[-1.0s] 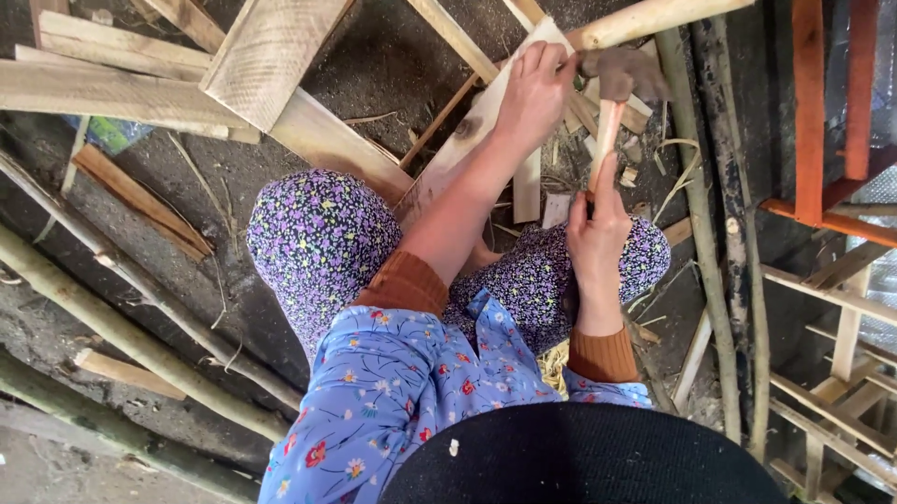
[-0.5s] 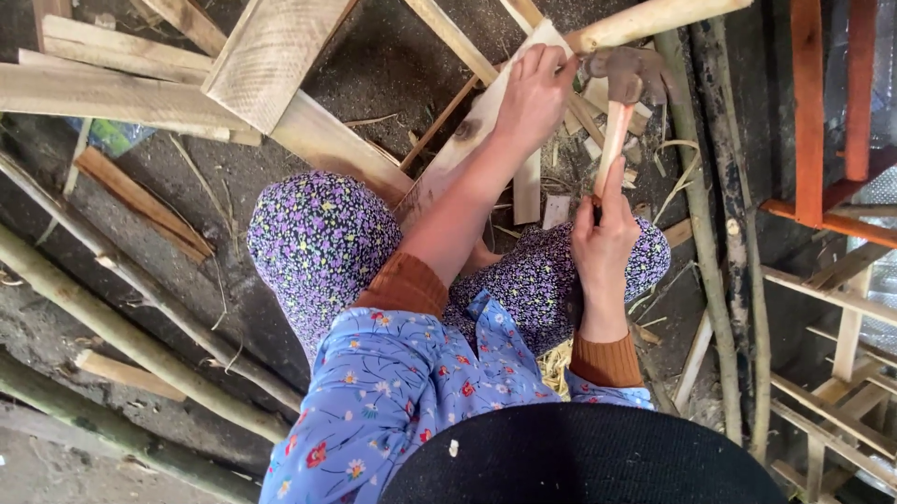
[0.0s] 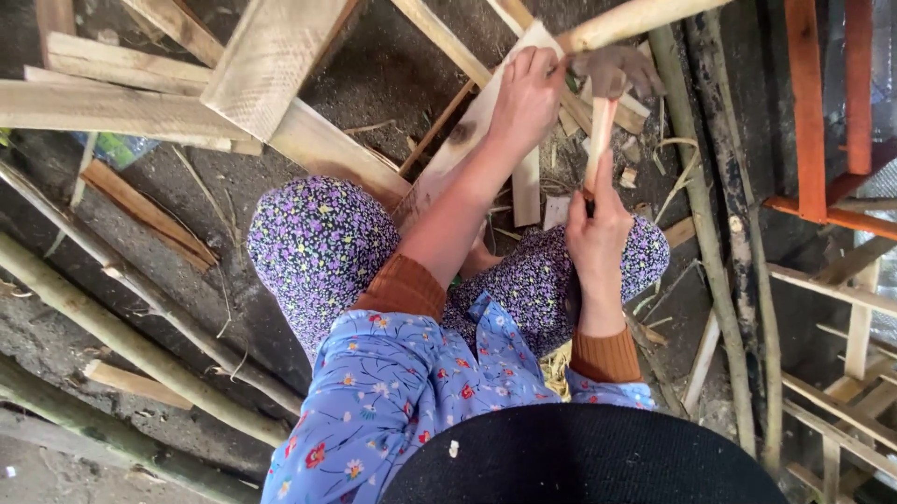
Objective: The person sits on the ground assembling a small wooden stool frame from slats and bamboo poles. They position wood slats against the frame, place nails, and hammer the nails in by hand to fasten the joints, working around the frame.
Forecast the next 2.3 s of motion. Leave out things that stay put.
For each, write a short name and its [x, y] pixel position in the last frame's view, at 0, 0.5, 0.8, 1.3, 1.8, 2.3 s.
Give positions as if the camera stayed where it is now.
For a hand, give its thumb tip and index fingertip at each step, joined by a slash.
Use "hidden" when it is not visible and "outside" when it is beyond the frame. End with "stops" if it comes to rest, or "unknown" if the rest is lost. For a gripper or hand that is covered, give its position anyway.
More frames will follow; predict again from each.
claw hammer with wooden handle: [601, 129] [728, 276] [736, 335] [592, 297] [537, 248] [531, 260]
left hand: [555, 74]/[559, 58] [577, 86]/[605, 77] [597, 107]/[630, 88] [539, 115]/[561, 86] [571, 139]/[579, 92] [552, 151]/[569, 103]
right hand: [583, 193]/[612, 151] [684, 308]/[736, 280] [699, 352]/[737, 336] [582, 300]/[603, 290] [521, 276]/[542, 253] [523, 285]/[538, 262]

